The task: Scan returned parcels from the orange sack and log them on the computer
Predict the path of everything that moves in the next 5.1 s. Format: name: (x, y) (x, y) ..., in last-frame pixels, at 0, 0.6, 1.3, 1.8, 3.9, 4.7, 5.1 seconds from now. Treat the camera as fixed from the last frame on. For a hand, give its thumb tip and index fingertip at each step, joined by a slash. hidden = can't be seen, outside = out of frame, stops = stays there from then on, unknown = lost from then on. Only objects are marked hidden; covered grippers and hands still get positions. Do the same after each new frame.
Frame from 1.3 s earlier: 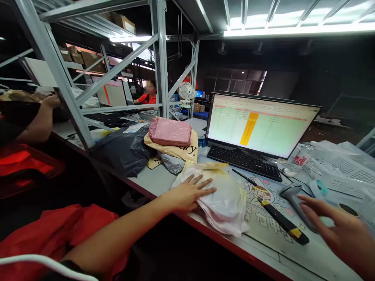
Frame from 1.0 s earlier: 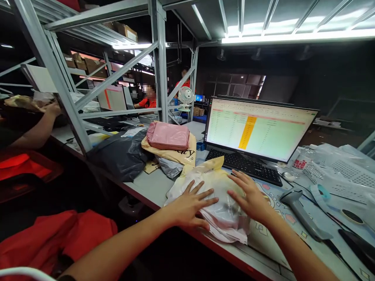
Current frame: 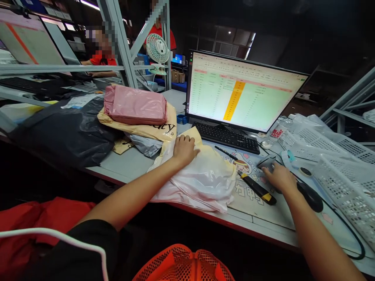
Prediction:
bulging white and yellow plastic bag: (198, 173) (200, 217) (200, 218) (200, 216) hidden hidden hidden
flat white and yellow plastic bag: hidden (153, 175) (153, 175) (153, 175) (205, 172) (196, 197) (193, 203)
grey handheld barcode scanner: (270, 165) (269, 164) (242, 171) (252, 165) (283, 174) (268, 160) (244, 168)
left hand: (199, 148)/(194, 144) (214, 205)/(220, 177) (211, 208)/(220, 186) (213, 192)/(214, 177) (204, 170)/(196, 166) (218, 179)/(221, 165) (214, 192)/(220, 177)
right hand: (264, 167)/(273, 165) (268, 172)/(274, 167) (245, 183)/(246, 182) (253, 173)/(257, 175) (281, 185)/(282, 184) (267, 173)/(273, 174) (249, 182)/(248, 179)

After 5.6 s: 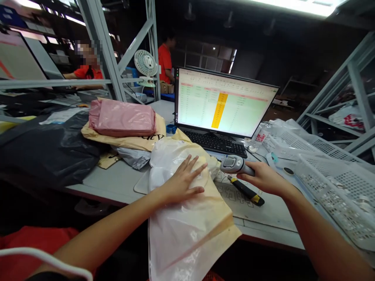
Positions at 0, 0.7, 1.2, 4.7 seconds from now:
flat white and yellow plastic bag: (185, 205) (184, 214) (185, 213) hidden
grey handheld barcode scanner: (236, 165) (254, 156) (259, 175) (259, 175)
pink plastic mailer: (123, 118) (123, 118) (123, 118) (133, 121)
left hand: (203, 189)/(206, 165) (182, 170)/(176, 172) (182, 169)/(174, 174) (131, 118)/(131, 110)
right hand: (238, 175)/(238, 175) (248, 159)/(251, 153) (224, 157)/(224, 150) (298, 220)/(301, 176)

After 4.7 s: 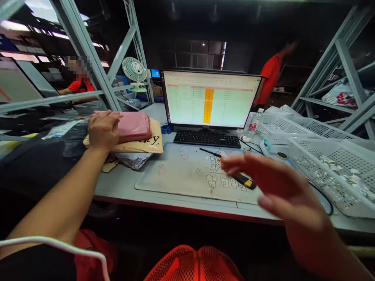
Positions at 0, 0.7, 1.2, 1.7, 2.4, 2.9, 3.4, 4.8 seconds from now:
grey handheld barcode scanner: (250, 162) (250, 162) (250, 162) (249, 159) (247, 154) (233, 145) hidden (248, 163)
black and yellow utility knife: (243, 180) (243, 180) (243, 180) (243, 180) (243, 180) (243, 180) (243, 180) (235, 176)
pink plastic mailer: (124, 126) (130, 121) (155, 140) (184, 162) (196, 173) (195, 175) (187, 174) (182, 165)
right hand: (251, 187)/(244, 150) (252, 162)/(247, 151) unknown

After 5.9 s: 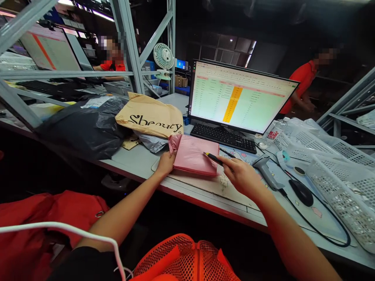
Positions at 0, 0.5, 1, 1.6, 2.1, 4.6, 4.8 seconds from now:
grey handheld barcode scanner: (267, 171) (267, 171) (267, 171) (267, 171) (267, 171) hidden (254, 177)
black and yellow utility knife: (217, 160) (252, 184) (255, 186) (259, 189) stops
pink plastic mailer: (195, 155) (207, 171) (207, 173) (197, 188) (194, 165) hidden hidden
pale blue-white box: hidden hidden hidden (206, 179) (195, 199) (215, 152) (211, 148)
left hand: (177, 150)/(174, 160) (189, 160)/(185, 160) (211, 168)/(211, 170) (191, 207)/(187, 218) (171, 186)/(176, 174) (210, 161)/(202, 154) (209, 151)/(202, 152)
right hand: (224, 165)/(216, 157) (255, 188)/(252, 179) (211, 156)/(206, 150) (202, 159)/(208, 162) (226, 181)/(221, 186) unknown

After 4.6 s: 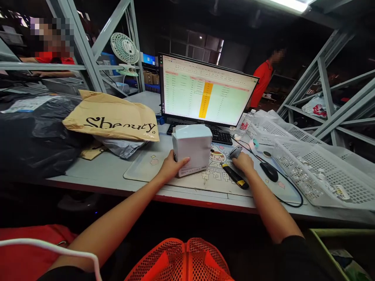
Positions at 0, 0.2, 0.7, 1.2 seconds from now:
grey handheld barcode scanner: hidden (230, 167) (229, 157) (235, 150)
pale blue-white box: (193, 149) (189, 145) (189, 146) (175, 146)
left hand: (188, 158)/(181, 153) (187, 148)/(181, 150) (185, 150)/(178, 150) (169, 163)/(162, 153)

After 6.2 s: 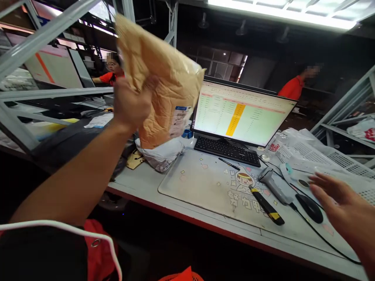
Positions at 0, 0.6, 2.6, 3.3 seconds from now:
grey handheld barcode scanner: (273, 183) (273, 183) (260, 175) (280, 186)
tan Sheauty mailer: (161, 87) (209, 196) (213, 200) (197, 192)
left hand: (164, 82)/(155, 83) (210, 177)/(204, 164) (238, 225)/(233, 202) (188, 216)/(207, 198)

